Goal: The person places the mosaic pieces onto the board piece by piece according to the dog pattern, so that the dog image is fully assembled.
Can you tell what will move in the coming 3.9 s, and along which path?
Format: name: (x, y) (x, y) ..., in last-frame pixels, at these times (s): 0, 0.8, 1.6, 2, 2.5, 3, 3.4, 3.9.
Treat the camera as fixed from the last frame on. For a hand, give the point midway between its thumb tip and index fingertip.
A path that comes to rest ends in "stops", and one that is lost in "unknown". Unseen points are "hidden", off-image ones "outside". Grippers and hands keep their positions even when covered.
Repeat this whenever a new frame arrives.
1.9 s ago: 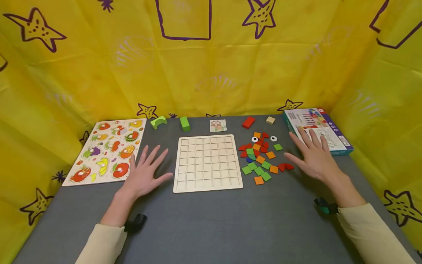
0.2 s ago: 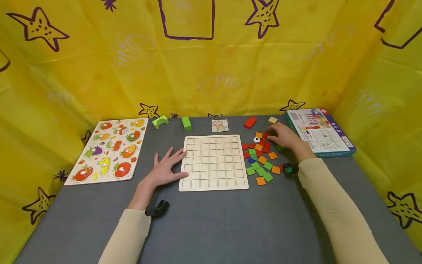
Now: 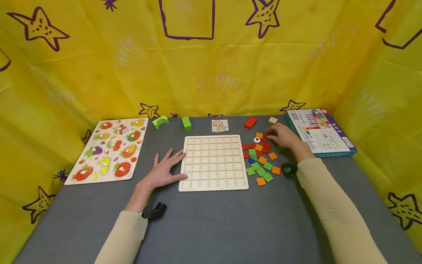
red quarter-circle mosaic tile: (266, 136) (257, 129) (217, 135) (204, 136) (197, 141) stops
right hand: (266, 135) (256, 128) (215, 133) (200, 135) (193, 138) (193, 141) (199, 137) (219, 133)

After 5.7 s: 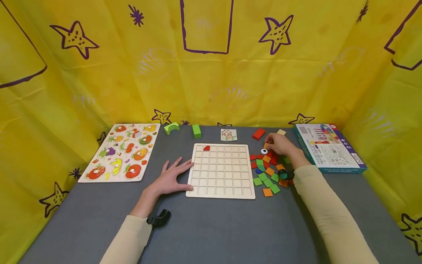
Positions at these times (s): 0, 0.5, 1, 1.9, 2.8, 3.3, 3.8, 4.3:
orange square mosaic tile: (267, 146) (253, 141) (228, 142) (213, 147) stops
right hand: (265, 145) (251, 139) (225, 140) (210, 144) (211, 145) (228, 139) (250, 140) (261, 147)

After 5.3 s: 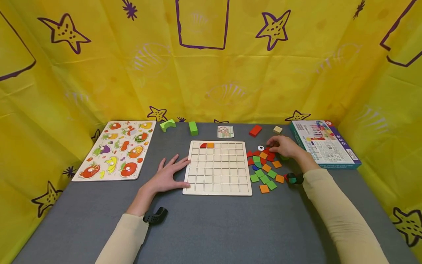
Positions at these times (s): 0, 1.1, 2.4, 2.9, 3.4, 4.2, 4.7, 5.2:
red quarter-circle mosaic tile: (268, 150) (266, 147) (219, 144) stops
right hand: (267, 148) (264, 149) (216, 143) (213, 145) (218, 141) (247, 138) (255, 146) (254, 153)

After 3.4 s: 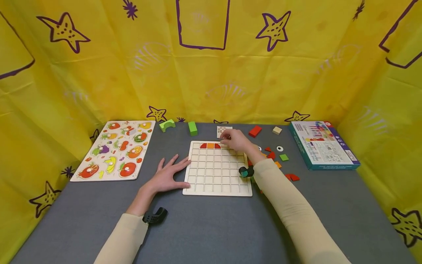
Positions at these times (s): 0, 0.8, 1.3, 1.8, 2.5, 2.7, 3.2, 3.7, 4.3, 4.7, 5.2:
red quarter-circle mosaic tile: (256, 154) (256, 154) (256, 154) (256, 153) (256, 153) (256, 152) (250, 149) (225, 146) (203, 147) (200, 149) (196, 152)
right hand: (218, 141) (247, 139) (255, 147) (253, 153) (254, 154) (255, 154) (248, 149) (223, 145) (201, 146) (197, 146) (192, 150)

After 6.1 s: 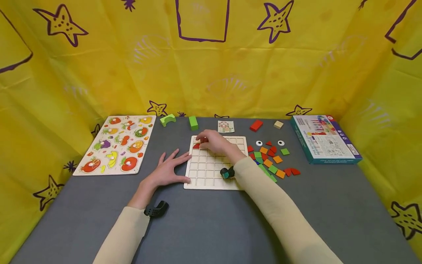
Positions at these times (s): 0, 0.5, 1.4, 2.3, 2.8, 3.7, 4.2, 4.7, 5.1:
green square mosaic tile: (257, 155) (257, 155) (257, 155) (257, 155) (257, 155) (258, 155) (257, 151) (229, 150) (209, 151)
right hand: (195, 143) (232, 140) (262, 145) (267, 153) (268, 153) (255, 155) (255, 149) (227, 148) (206, 148)

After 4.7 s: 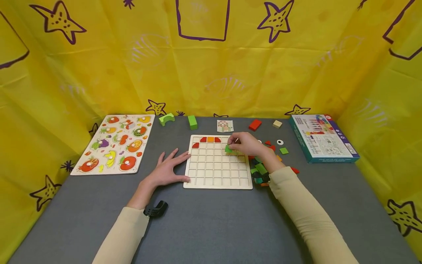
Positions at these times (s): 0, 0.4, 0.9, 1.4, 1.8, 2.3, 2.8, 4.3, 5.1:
green square mosaic tile: (229, 149) (209, 150) (196, 150) stops
red quarter-circle mosaic tile: (250, 148) (250, 148) (250, 148) (250, 148) (250, 148) (250, 148) hidden (250, 147) (234, 146)
right hand: (227, 147) (206, 148) (192, 148) (190, 149) (191, 150) (204, 147) (227, 144) (248, 147) (230, 144)

